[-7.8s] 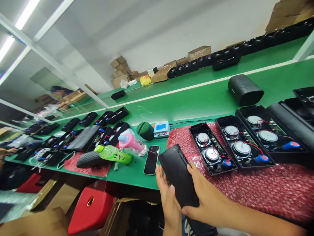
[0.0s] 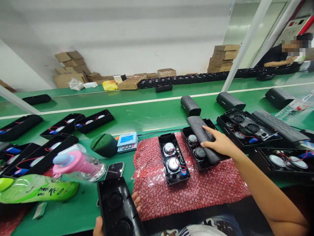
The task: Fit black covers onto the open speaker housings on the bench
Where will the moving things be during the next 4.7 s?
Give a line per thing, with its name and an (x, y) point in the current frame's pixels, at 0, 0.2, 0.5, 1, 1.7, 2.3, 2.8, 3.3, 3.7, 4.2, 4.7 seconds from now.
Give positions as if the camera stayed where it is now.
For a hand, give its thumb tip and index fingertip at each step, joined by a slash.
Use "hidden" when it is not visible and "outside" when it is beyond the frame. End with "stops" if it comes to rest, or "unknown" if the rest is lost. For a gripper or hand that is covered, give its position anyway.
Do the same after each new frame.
black plastic speaker cover: (119, 210) (120, 211) (121, 212) (124, 211) (126, 210) (129, 208) (139, 209) (161, 167) (176, 155) stops
black plastic speaker cover: (204, 139) (203, 144) (199, 145) (197, 145) (199, 144) (200, 145) (201, 147) (200, 146) (198, 145) stops
right hand: (201, 144)/(202, 128) (201, 147)/(202, 132) (195, 149)/(197, 134) (194, 151)/(195, 135) (195, 150)/(196, 134) (192, 144)/(196, 131) (188, 145)/(189, 132) stops

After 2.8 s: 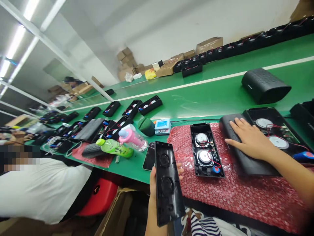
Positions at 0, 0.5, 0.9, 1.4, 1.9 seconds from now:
black plastic speaker cover: (168, 182) (189, 155) (209, 147) (206, 145) (207, 145)
black plastic speaker cover: (246, 144) (246, 143) (243, 141) stops
left hand: (155, 166)/(178, 163) (201, 142)/(184, 132) (221, 140)/(196, 123) stops

